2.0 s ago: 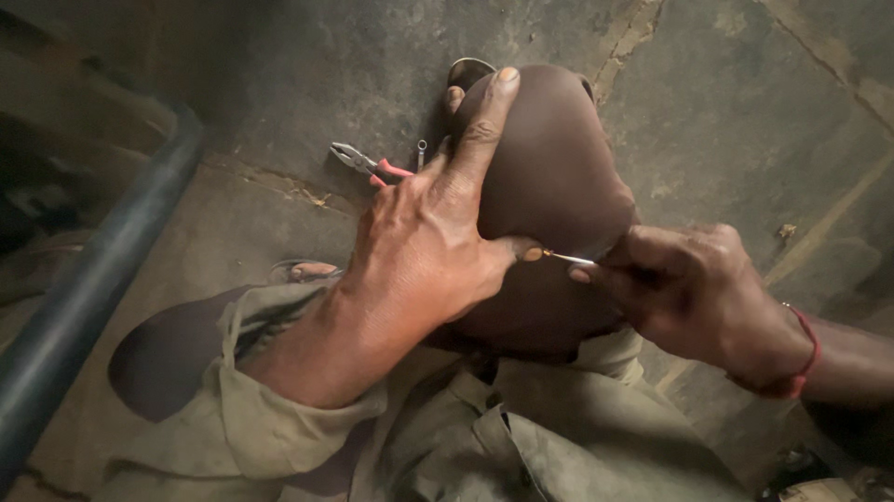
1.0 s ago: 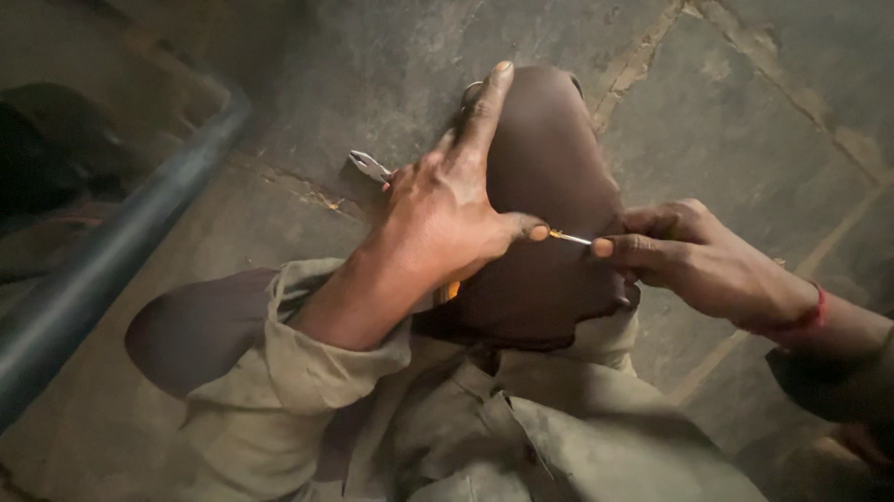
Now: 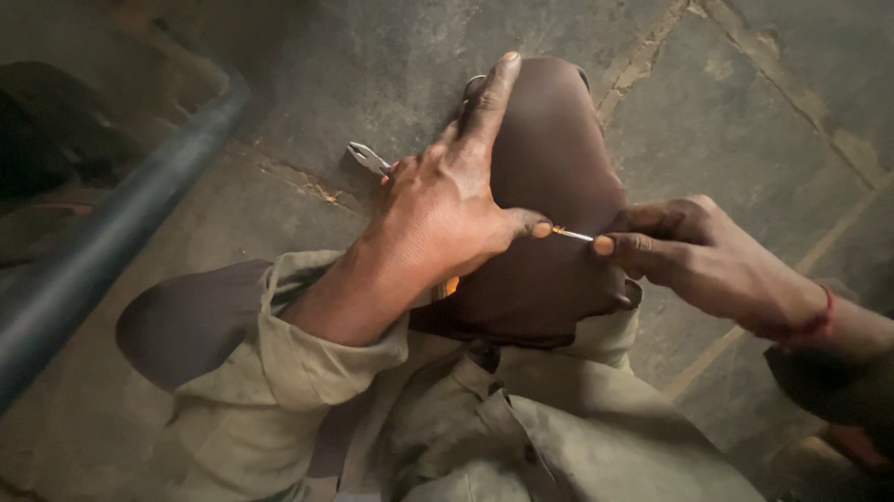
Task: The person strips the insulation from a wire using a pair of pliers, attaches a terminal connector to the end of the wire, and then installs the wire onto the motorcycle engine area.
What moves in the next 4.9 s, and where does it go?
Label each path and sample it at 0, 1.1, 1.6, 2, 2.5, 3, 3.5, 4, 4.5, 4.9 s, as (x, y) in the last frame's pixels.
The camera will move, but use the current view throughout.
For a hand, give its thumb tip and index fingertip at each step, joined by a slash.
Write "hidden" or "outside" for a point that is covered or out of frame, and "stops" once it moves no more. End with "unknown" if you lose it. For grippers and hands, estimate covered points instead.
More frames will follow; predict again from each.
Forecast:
right hand: (607, 245)/(611, 273) (595, 254)/(603, 254) (600, 253)/(614, 260) (605, 246)/(616, 273) (600, 241)/(598, 268) (597, 240)/(596, 250) (579, 251)/(614, 265) (577, 253)/(593, 256) stops

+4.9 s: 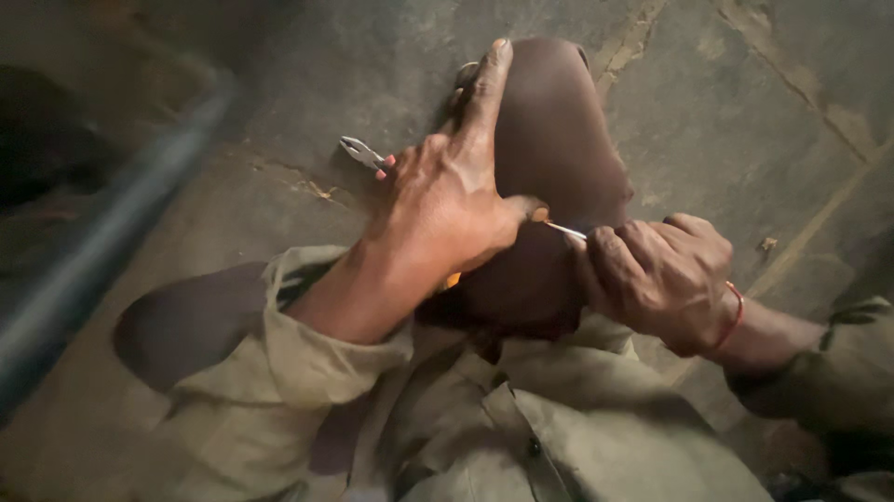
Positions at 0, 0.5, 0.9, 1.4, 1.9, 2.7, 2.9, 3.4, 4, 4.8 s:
small brass terminal connector: (546, 222) (538, 230) (541, 225) (539, 219) (533, 235) (507, 231) (513, 233) stops
small thin screwdriver: (580, 236) (591, 227) (591, 236) (577, 221) (568, 230) (552, 224) (553, 227) (546, 230) (552, 229) (554, 233)
left hand: (530, 210)/(486, 43) (519, 237)/(537, 196) (531, 236)/(536, 220) (529, 231)/(525, 221) (524, 243)/(522, 233) (495, 233)/(479, 227) (500, 235)/(472, 226) (505, 228)/(472, 221) (510, 224)/(474, 220) (509, 222)/(475, 222)
right hand: (582, 241)/(602, 239) (609, 236)/(601, 245) (609, 250)/(600, 249) (593, 234)/(590, 218) (593, 241)/(580, 232) (574, 228)/(565, 231) (580, 231)/(572, 233) (564, 238)/(573, 233) (563, 240)/(589, 235) (559, 246)/(588, 239)

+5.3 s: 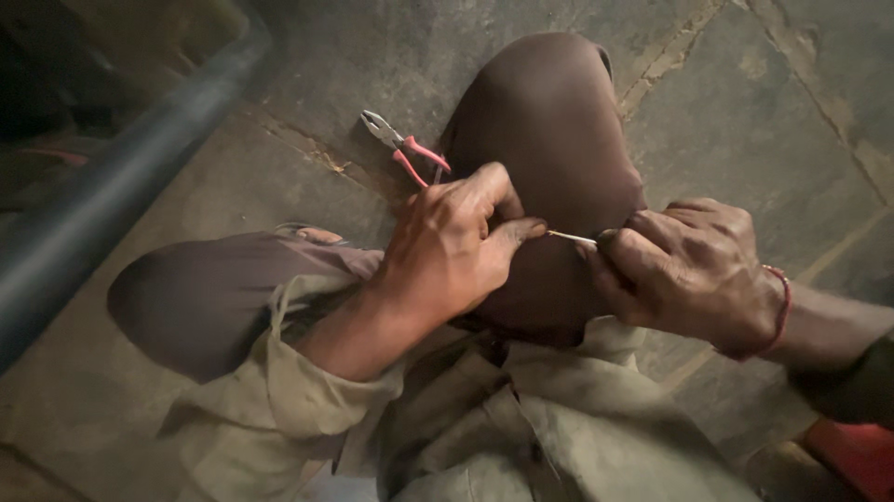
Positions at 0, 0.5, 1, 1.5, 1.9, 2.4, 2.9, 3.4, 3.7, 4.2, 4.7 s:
small brass terminal connector: (548, 230) (548, 232) (536, 221) (531, 219) (532, 239) (529, 247) (520, 255) (175, 386) (43, 351) outside outside
small thin screwdriver: (587, 241) (587, 248) (587, 268) (615, 298) (632, 345) (590, 318) (566, 315) hidden hidden hidden hidden
left hand: (539, 221)/(506, 214) (541, 221)/(508, 214) (530, 246)/(529, 215) (524, 232)/(513, 222) (525, 242)/(520, 227) (521, 256)/(518, 241) (514, 264)/(512, 246) (181, 403)/(166, 388) (63, 378)/(43, 356) outside outside
right hand: (590, 247)/(636, 262) (617, 243)/(623, 246) (580, 233)/(602, 226) (588, 242)/(603, 230) (594, 265)/(602, 243) (584, 260)/(588, 240) (575, 252)/(581, 225) (408, 180)/(403, 171) (401, 155)/(396, 142) unknown

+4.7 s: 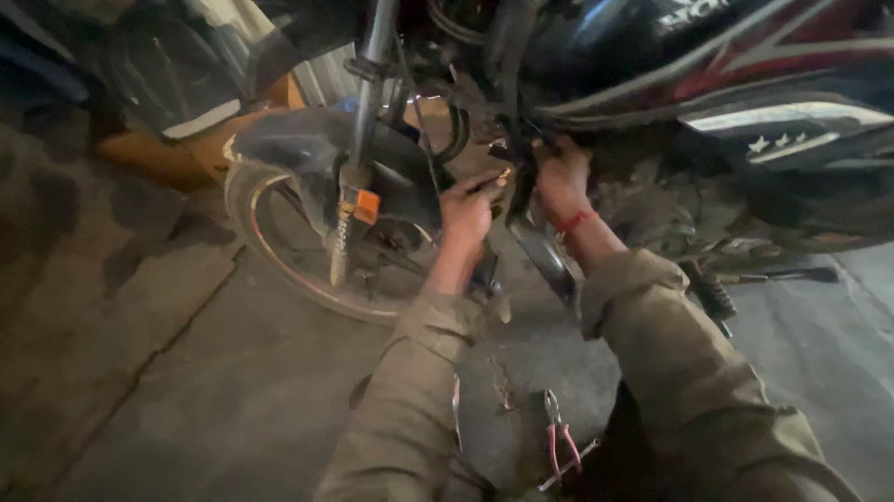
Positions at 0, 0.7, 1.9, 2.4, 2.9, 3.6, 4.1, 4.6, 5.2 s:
small brass terminal connector: (506, 173) (529, 152) (511, 145) (516, 161) stops
thin green wire: hidden (540, 149) (519, 140) (520, 154) stops
left hand: (501, 182)/(501, 170) (528, 162)/(529, 154) (508, 153)/(507, 144) (512, 166)/(514, 153) (519, 169)/(519, 160) (521, 169)/(520, 157) (517, 163)/(512, 150) (514, 165)/(516, 158) (516, 169)/(514, 157)
right hand: (532, 133)/(533, 131) (548, 166)/(545, 154) (536, 151)/(522, 137) (534, 155)/(523, 145) (536, 151)/(529, 142) (537, 156)/(530, 148) (541, 163)/(527, 150) (537, 159)/(533, 151) (537, 167)/(528, 156)

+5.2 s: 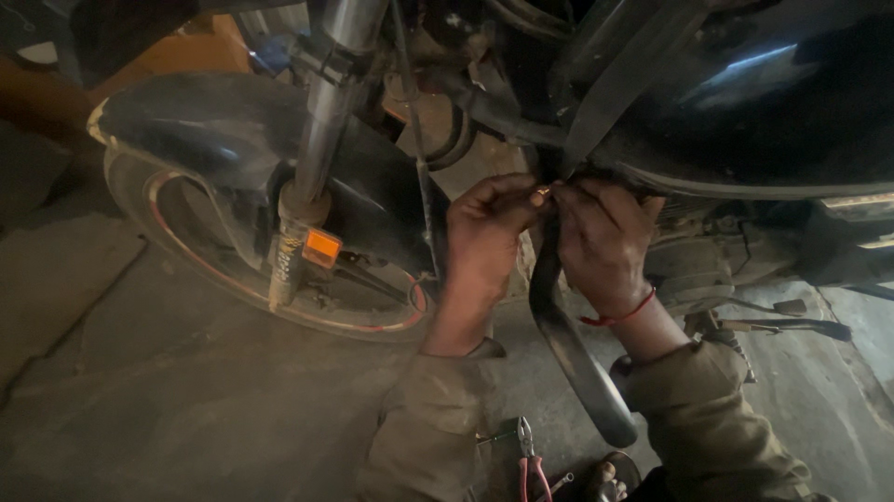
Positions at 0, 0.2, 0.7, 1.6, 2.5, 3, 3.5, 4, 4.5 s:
thin green wire: (553, 185) (553, 187) (561, 185) (567, 181) (566, 182) (570, 168) (563, 172) (557, 177) (571, 175)
right hand: (568, 202)/(559, 188) (573, 205)/(563, 193) (572, 208)/(560, 184) (576, 191)/(582, 179) (574, 184)/(598, 178) (668, 322)/(684, 313) (555, 459)/(551, 447) (504, 485)/(497, 471) (534, 467)/(524, 446)

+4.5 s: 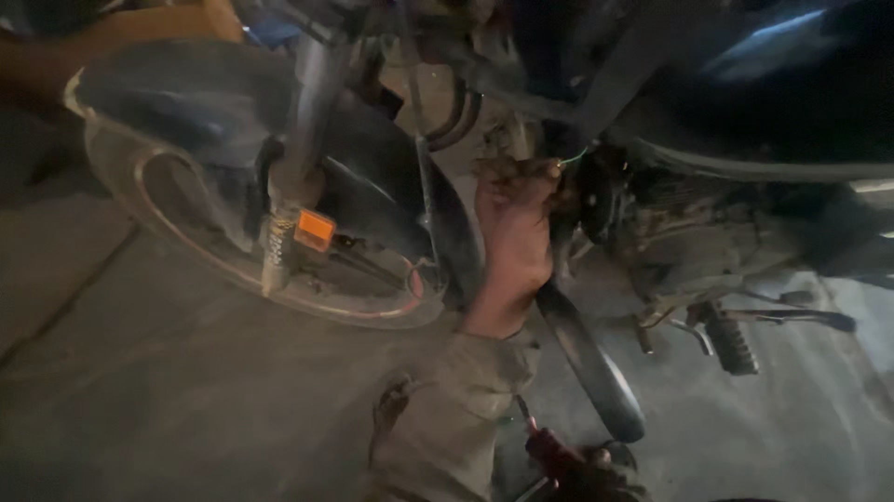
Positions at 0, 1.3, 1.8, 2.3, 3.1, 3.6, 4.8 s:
small brass terminal connector: (560, 165) (593, 160) (596, 157) (592, 157) (593, 158) stops
red-handled pliers: (535, 434) (622, 262) (600, 257) (597, 253) (597, 252) (590, 255) (616, 259)
thin green wire: (576, 158) (606, 153) stops
left hand: (545, 180)/(523, 170) (581, 171)/(571, 157) (581, 170)/(548, 150) (580, 168)/(549, 151) (579, 169)/(548, 152) (585, 172)/(554, 161) (587, 175)/(587, 165)
right hand: (529, 454)/(519, 432) (649, 332)/(645, 288) (621, 327)/(625, 275) (614, 322)/(620, 276) (611, 318)/(620, 281) (599, 316)/(602, 280) (640, 308)/(627, 291)

